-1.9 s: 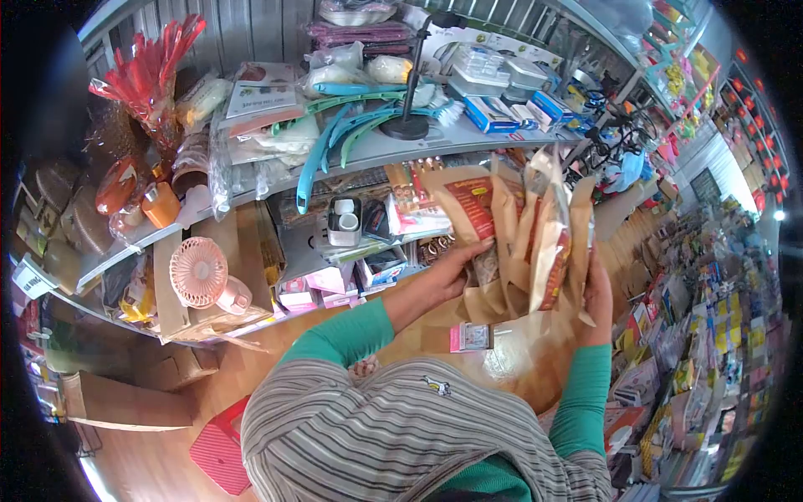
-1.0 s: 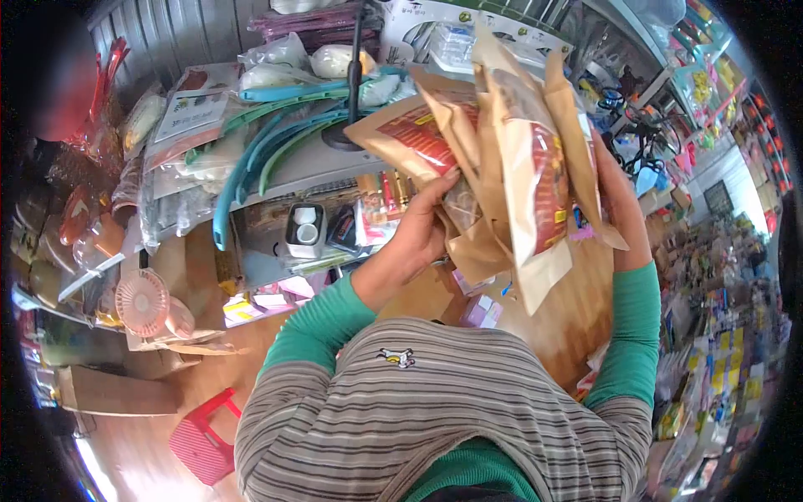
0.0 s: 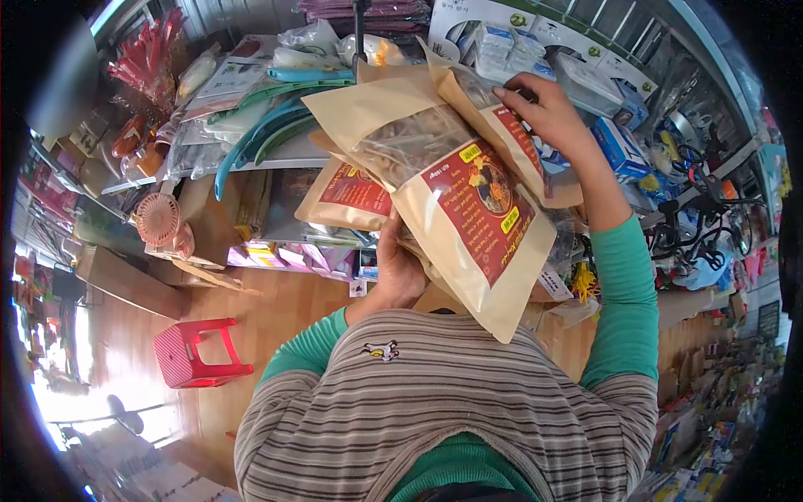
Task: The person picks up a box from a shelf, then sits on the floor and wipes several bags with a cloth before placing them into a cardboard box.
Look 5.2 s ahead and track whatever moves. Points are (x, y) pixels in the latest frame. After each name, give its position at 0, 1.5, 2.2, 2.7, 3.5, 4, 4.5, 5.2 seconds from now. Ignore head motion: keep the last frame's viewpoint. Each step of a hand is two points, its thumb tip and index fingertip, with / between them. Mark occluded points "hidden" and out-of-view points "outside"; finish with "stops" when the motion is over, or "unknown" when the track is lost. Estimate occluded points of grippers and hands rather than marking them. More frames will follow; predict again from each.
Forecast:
stack of kraft pouches with red labels: (358, 198) hidden (340, 218) (376, 205) (421, 208) (421, 207) (423, 212) (428, 212)
kraft pouch with red label: (504, 132) outside hidden hidden outside stops
kraft pouch with red label: (442, 195) hidden (445, 206) (428, 168) (616, 38) outside (573, 21) (556, 9)
kraft pouch with red label: hidden hidden (427, 90) (449, 91) (459, 120) (455, 122) stops
right hand: (500, 94)/(510, 86) outside (562, 144)/(547, 67) (526, 222)/(521, 186) (661, 95)/(663, 90) (643, 38)/(648, 22) (622, 39)/(630, 25) (597, 31)/(601, 29)

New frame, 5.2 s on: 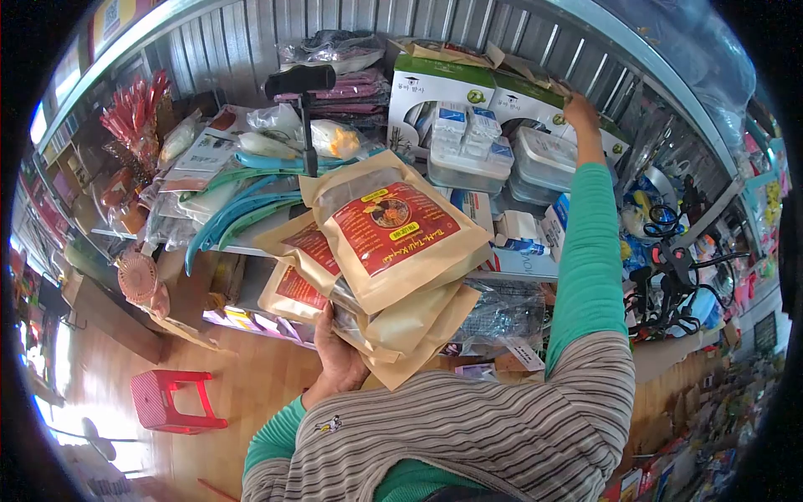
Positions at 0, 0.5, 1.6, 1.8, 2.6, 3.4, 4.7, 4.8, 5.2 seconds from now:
stack of kraft pouches with red labels: (364, 316) (351, 311) (319, 296) (313, 294) (356, 309) (372, 312) (375, 317) stops
kraft pouch with red label: (393, 228) (383, 232) (391, 153) (507, 116) (578, 96) (592, 105) (601, 114) stops
kraft pouch with red label: hidden hidden (382, 216) (382, 214) (413, 215) (423, 216) (421, 184) (436, 163) (456, 31)
kraft pouch with red label: (305, 247) (306, 244) (342, 255) (340, 252) (349, 251) (357, 252) stops
right hand: (563, 96)/(568, 92) (476, 197)/(468, 151) (475, 209)/(475, 171) (561, 190)/(571, 165) (589, 94)/(589, 96) (604, 114)/(608, 95) (479, 204)/(468, 179) (504, 184)/(500, 161) (527, 62)/(526, 42)

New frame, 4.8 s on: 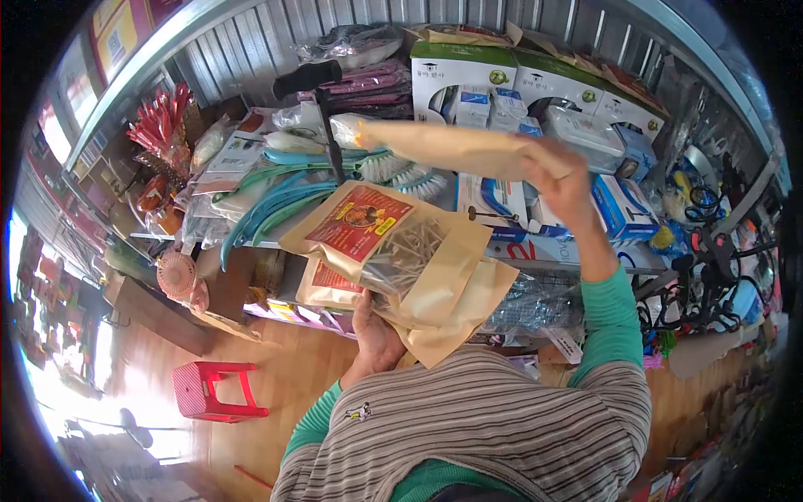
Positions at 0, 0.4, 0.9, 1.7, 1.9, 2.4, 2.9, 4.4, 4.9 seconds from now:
stack of kraft pouches with red labels: (401, 307) (402, 310) (401, 307) (402, 309) (403, 308) (392, 310) (376, 310) (337, 277) (306, 289)
kraft pouch with red label: (454, 148) (459, 10) (465, 22) (469, 22) (468, 21) hidden hidden (460, 20) (460, 20)
kraft pouch with red label: (386, 246) (386, 246) (385, 243) (383, 245) (383, 244) (377, 248) (370, 255) (614, 31) (535, 19)
left hand: (364, 290)/(385, 268) (364, 292)/(387, 270) (364, 292)/(384, 268) (362, 291)/(386, 268) (363, 290)/(384, 268) (364, 288)/(385, 265) (372, 299)/(396, 276) (329, 323)/(337, 290) (303, 333)/(305, 302)
right hand: (528, 165)/(521, 141) (540, 34)/(532, 12) (537, 28)/(527, 5) (531, 27)/(525, 20) (528, 32)/(521, 24) (457, 222)/(412, 153) (440, 309)/(400, 275) (612, 36)/(612, 34) outside

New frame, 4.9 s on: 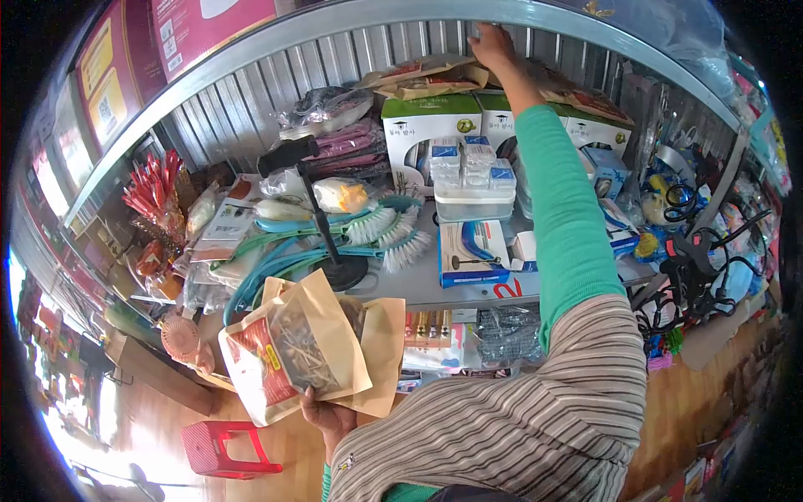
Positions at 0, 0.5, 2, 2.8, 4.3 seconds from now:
stack of kraft pouches with red labels: (307, 349) (317, 335) (402, 300) (503, 237) (585, 94)
kraft pouch with red label: (492, 60) (518, 78) (532, 82) (532, 82) hidden
left hand: (309, 390)/(308, 361) (313, 376)/(317, 349) (391, 374)/(397, 334) (467, 227)/(474, 212) (438, 250)/(444, 211)
right hand: (475, 40)/(482, 33) (533, 105)/(544, 76) (471, 287)/(456, 231) (570, 293)/(555, 246) (621, 121)/(607, 114)

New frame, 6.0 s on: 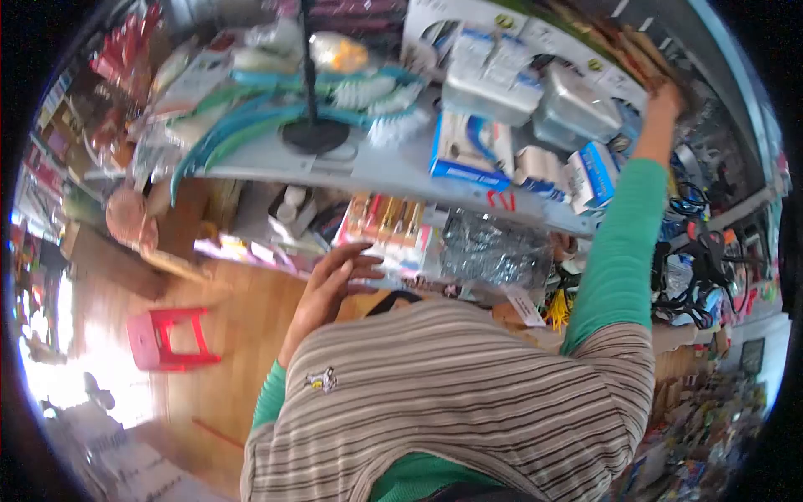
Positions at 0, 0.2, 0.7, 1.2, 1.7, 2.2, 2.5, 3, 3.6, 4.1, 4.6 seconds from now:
left hand: (348, 264)/(366, 247) (339, 271)/(356, 255) (341, 279)/(348, 263) (318, 312)/(332, 284) (295, 317)/(312, 296) (307, 319)/(323, 303) (294, 320)/(297, 305) (275, 394)/(271, 390) (248, 345)/(246, 342) (229, 340)/(227, 341) (273, 327)/(273, 324)
right hand: (654, 86)/(659, 83) (656, 77)/(662, 75) (646, 75)/(642, 67) (620, 249)/(613, 238) (451, 393)/(458, 398) (388, 426)/(385, 431) (427, 416)/(426, 419) (456, 413)/(455, 417) (409, 386)/(409, 388) (356, 396)/(356, 398) (364, 418)/(364, 421)

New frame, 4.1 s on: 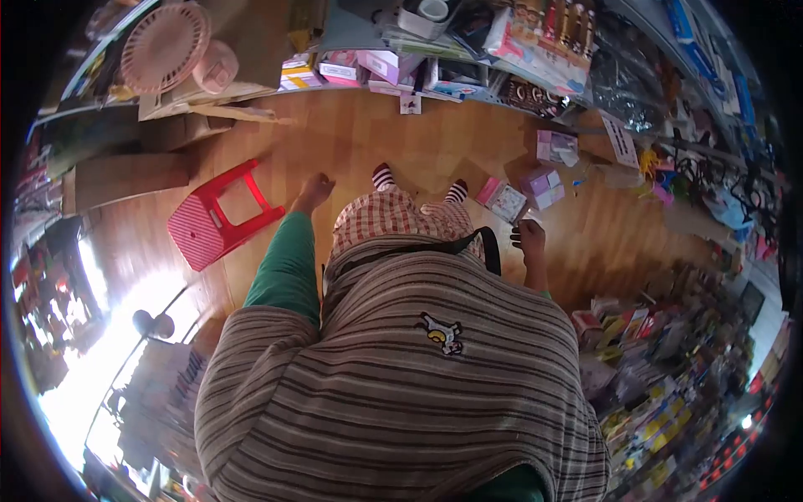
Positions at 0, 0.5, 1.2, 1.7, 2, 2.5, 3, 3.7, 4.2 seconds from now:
left hand: (334, 180)/(327, 183) (412, 148)/(405, 146) (383, 192)/(376, 190) (403, 187)/(394, 181) (397, 195)/(385, 193) (386, 194)/(379, 192) (355, 183)/(348, 177) (340, 168)/(337, 167) (359, 174)/(360, 166)
right hand: (520, 221)/(517, 224) (519, 245)/(517, 249) (553, 204)/(549, 204) (539, 206)/(541, 203) (537, 219)/(544, 204) (519, 210)/(524, 201) (487, 213)/(490, 207) (459, 241)/(458, 242) (454, 249)/(459, 258)

